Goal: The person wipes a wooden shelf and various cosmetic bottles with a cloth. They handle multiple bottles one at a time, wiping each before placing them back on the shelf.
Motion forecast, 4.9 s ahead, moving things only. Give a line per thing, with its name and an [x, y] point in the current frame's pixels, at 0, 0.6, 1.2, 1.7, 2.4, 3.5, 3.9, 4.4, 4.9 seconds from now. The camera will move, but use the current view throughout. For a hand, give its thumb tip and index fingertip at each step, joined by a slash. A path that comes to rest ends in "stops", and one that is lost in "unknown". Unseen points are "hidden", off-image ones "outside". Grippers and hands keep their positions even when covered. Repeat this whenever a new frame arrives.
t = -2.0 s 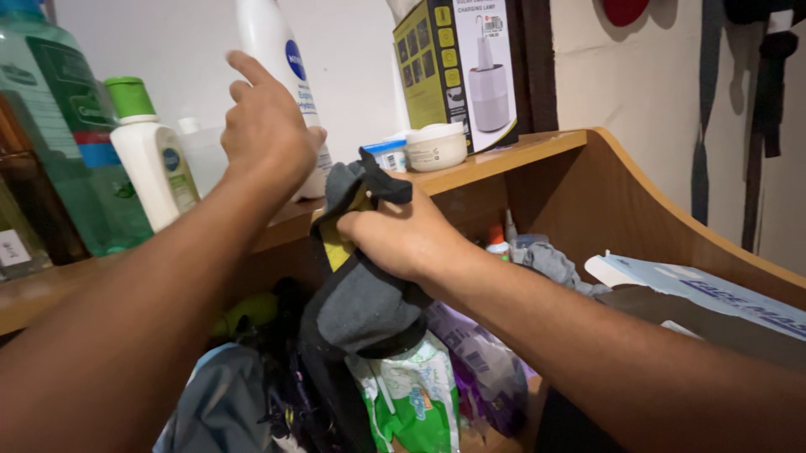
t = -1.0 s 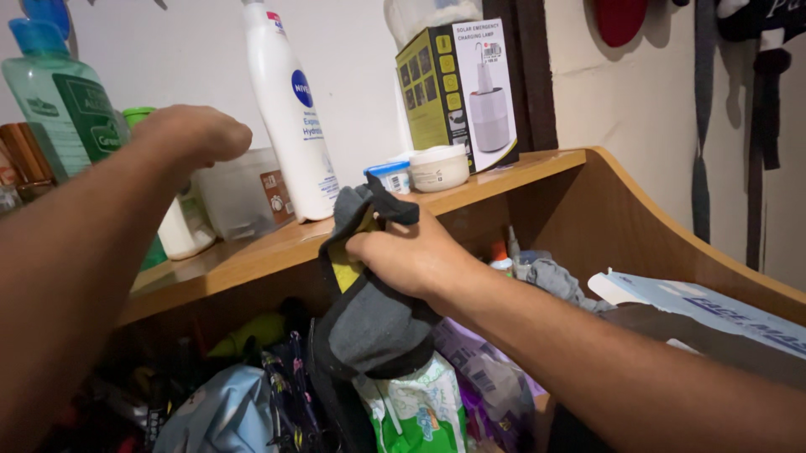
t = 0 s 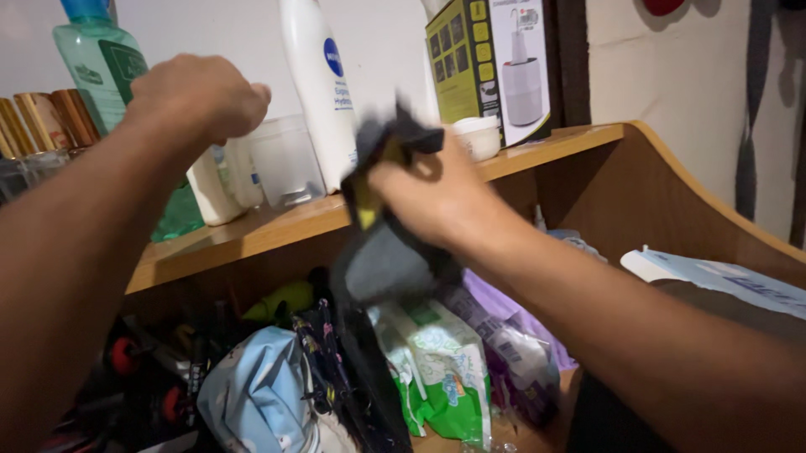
gray and yellow cloth: [384, 252] [345, 238] [376, 235] [488, 173] [489, 190] [495, 198] [496, 200] [497, 206] [480, 223]
small clear bottle with white cap: [243, 174] [247, 176] [220, 150] stops
small jar with blue lid: [416, 146] [416, 146] [416, 146] [419, 148] [382, 165] [382, 165] [382, 165] [382, 165] [364, 166]
round white cream jar: [476, 137] [476, 137] [476, 137] [476, 137] [476, 137] [436, 148] [410, 152] stops
left hand: [258, 88]/[226, 121] [263, 93]/[236, 120] [332, 128]/[329, 120] [423, 162]/[391, 152] [413, 148]/[383, 132] [443, 125]/[412, 128] [448, 119]/[430, 115] [413, 123]/[384, 109] [362, 181]/[337, 147]
right hand: [366, 170]/[368, 149] [341, 257]/[334, 201] [375, 231]/[366, 206] [510, 122]/[500, 107] [491, 148]/[483, 142] [499, 161]/[479, 163] [494, 160]/[468, 154] [455, 157]/[455, 162] [436, 185]/[442, 171]

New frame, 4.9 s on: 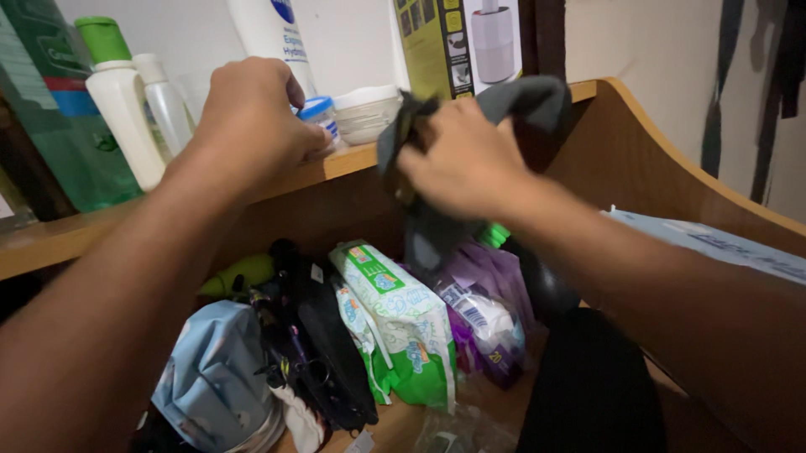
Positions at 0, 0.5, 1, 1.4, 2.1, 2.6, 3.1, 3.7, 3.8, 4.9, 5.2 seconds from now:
gray and yellow cloth: [447, 189] [390, 186] [332, 174] [323, 174] [257, 260] [413, 249] [488, 351] [427, 448] outside outside outside
clear plastic packet with white strip: [460, 434] [460, 434] [460, 434] [460, 434] [460, 434] [460, 434] [460, 434] outside outside [330, 254] [337, 237]
left hand: [320, 144]/[290, 106] [309, 134]/[264, 92] [255, 142]/[256, 123] [260, 142]/[256, 121] [165, 182]/[157, 151] [299, 158]/[271, 138] [260, 193]/[251, 171] outside outside [209, 340]/[223, 313] [247, 280]/[272, 271]
right hand: [400, 148]/[408, 134] [382, 155]/[359, 140] [291, 136]/[292, 124] [301, 97]/[270, 76] [229, 189]/[203, 178] [412, 177]/[396, 146] [462, 255]/[442, 244] [402, 375]/[403, 326] [397, 389]/[400, 336] outside/[420, 446] outside

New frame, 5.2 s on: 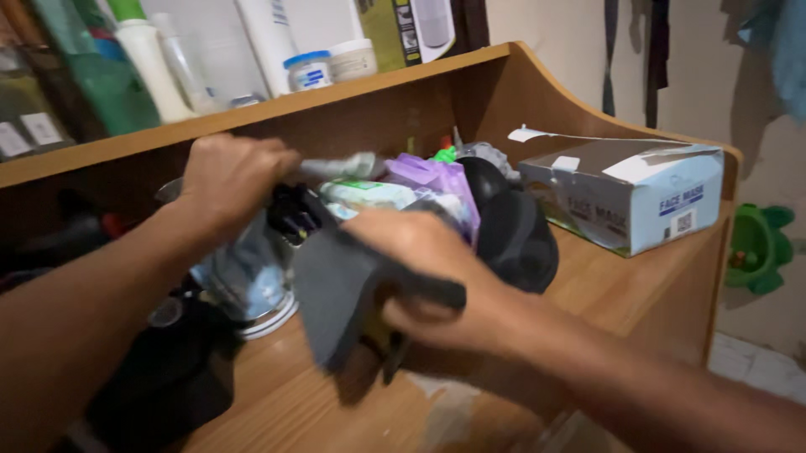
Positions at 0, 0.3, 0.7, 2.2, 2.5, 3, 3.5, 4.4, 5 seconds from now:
gray and yellow cloth: [353, 296] [364, 396] [346, 385] [312, 261] [288, 265] [218, 273] [230, 266] [292, 437] outside
clear plastic packet with white strip: [321, 167] [311, 177] [300, 180] hidden hidden [281, 196] stops
small teal item in clear wrapper: [334, 320] [334, 320] [334, 320] [294, 203] [233, 199] [52, 125] [58, 145] [88, 143] [88, 143]
left hand: [269, 172]/[284, 170] [261, 199]/[293, 185] [247, 198]/[269, 188] [266, 247]/[267, 233] [190, 234]/[185, 212] outside/[15, 100] outside [232, 281]/[248, 290] [568, 271]/[476, 208]
right hand: [387, 298]/[338, 255] [290, 436]/[224, 420] [343, 438]/[305, 405] [315, 223]/[296, 230] [321, 196]/[271, 205] [250, 202]/[208, 215] [250, 197]/[193, 221] outside/[217, 443] outside

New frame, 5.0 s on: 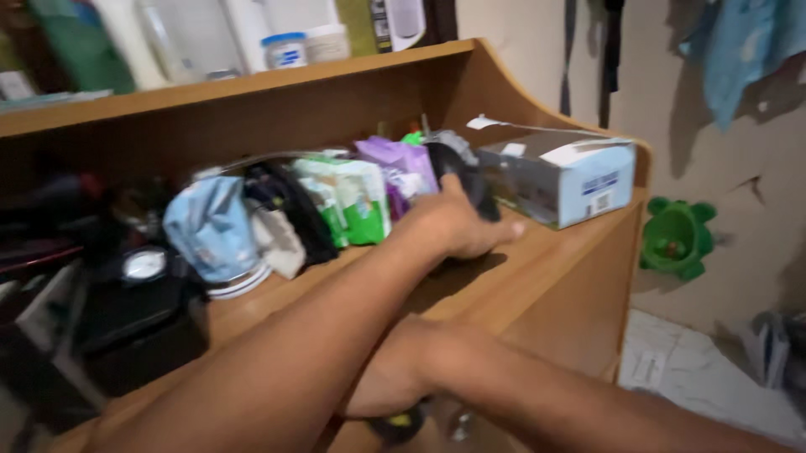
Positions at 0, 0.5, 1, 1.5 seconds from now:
gray and yellow cloth: [397, 422] [394, 281] [417, 263] [417, 263]
black zippered glasses case: [476, 208] [441, 108] [429, 31] [407, 1]
left hand: [515, 233]/[441, 182] [434, 83]/[443, 118] outside/[440, 35] [392, 3]/[373, 13]
right hand: [297, 404]/[300, 377] [401, 301]/[404, 282] outside/[422, 10] outside

